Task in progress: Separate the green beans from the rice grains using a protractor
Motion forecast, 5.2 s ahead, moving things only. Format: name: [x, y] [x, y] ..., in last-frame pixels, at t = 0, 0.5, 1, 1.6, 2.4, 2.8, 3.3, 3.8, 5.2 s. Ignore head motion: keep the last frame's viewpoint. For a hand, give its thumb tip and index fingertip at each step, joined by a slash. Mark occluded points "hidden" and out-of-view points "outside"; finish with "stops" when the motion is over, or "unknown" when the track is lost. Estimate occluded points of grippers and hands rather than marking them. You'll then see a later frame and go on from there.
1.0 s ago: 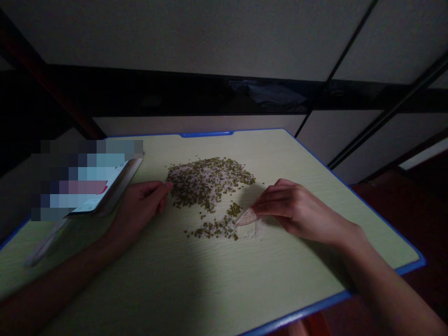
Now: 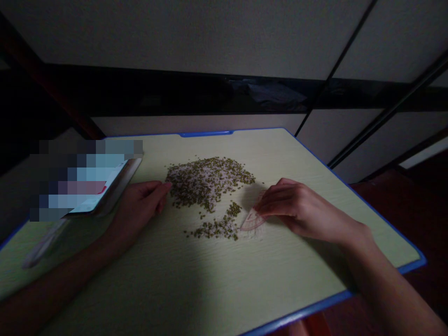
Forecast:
clear pink plastic protractor: [253, 218] [251, 218] [251, 216] [247, 216] [251, 217] [255, 216] [254, 219] [252, 220] [245, 214]
right hand: [273, 213]/[258, 228] [272, 211]/[258, 227] [273, 212]/[257, 224] [268, 210]/[254, 222] [271, 212]/[256, 226] [272, 210]/[258, 225] [271, 213]/[255, 228] [271, 213]/[256, 229] [262, 211]/[250, 219]

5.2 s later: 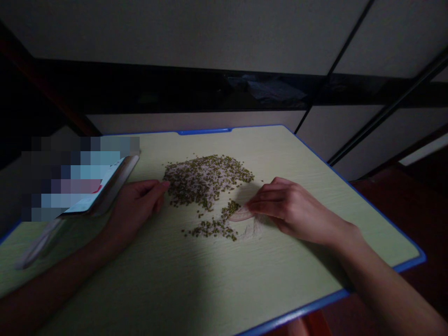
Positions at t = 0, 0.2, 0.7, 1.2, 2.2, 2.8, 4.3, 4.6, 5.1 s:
clear pink plastic protractor: [243, 213] [243, 215] [245, 217] [253, 215] [257, 221] [249, 209] [250, 213] [245, 214] [247, 216]
right hand: [260, 210]/[248, 217] [262, 214]/[250, 221] [263, 213]/[249, 223] [266, 210]/[256, 224] [272, 216]/[258, 235] [270, 205]/[256, 214] [267, 207]/[254, 220] [262, 210]/[250, 221] [260, 214]/[247, 222]

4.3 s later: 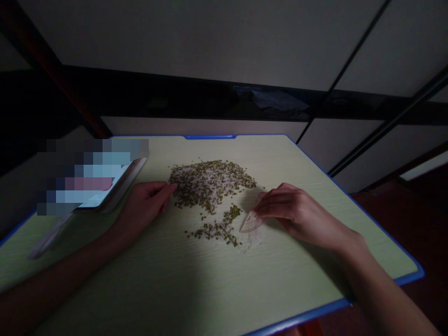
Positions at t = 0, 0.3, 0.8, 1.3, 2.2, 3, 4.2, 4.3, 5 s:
clear pink plastic protractor: [253, 217] [248, 218] [250, 220] [255, 220] [254, 225] [247, 221] [252, 223] [253, 222] [255, 227]
right hand: [269, 213]/[256, 225] [264, 215]/[252, 225] [262, 219]/[249, 227] [268, 218]/[257, 229] [265, 221]/[252, 235] [262, 219]/[250, 226] [264, 221]/[253, 230] [265, 221]/[255, 231] [266, 223]/[256, 238]

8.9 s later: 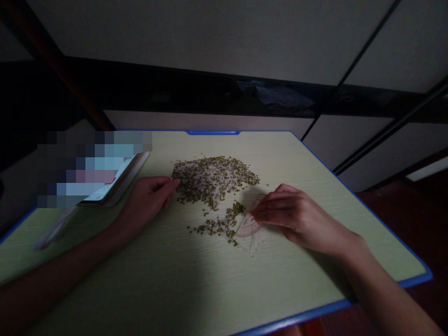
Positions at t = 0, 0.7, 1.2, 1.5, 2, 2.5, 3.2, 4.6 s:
clear pink plastic protractor: [250, 220] [251, 222] [252, 226] [249, 225] [248, 226] [248, 230] [246, 229] [262, 202]
right hand: [265, 220]/[251, 226] [265, 223]/[254, 232] [267, 225]/[255, 240] [265, 223]/[253, 233] [266, 223]/[255, 237] [264, 228]/[254, 240] [262, 228]/[252, 238] [287, 203]/[271, 204]

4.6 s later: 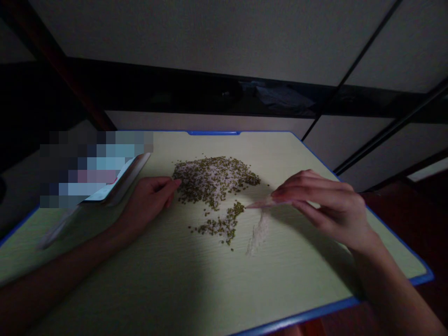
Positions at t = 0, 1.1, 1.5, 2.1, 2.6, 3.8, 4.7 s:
clear pink plastic protractor: [262, 203] [265, 191] [264, 210] [267, 224] [255, 236] [248, 224] [252, 204]
small pile of white rice grains: [259, 232] [259, 232] [259, 237] [263, 258] [264, 263] [261, 258] [261, 258]
right hand: [287, 203]/[272, 204] [269, 190]/[263, 185] [269, 208]/[260, 201] [268, 222]/[259, 215] [255, 227]/[244, 224] [247, 220]/[238, 212] [254, 202]/[247, 197]

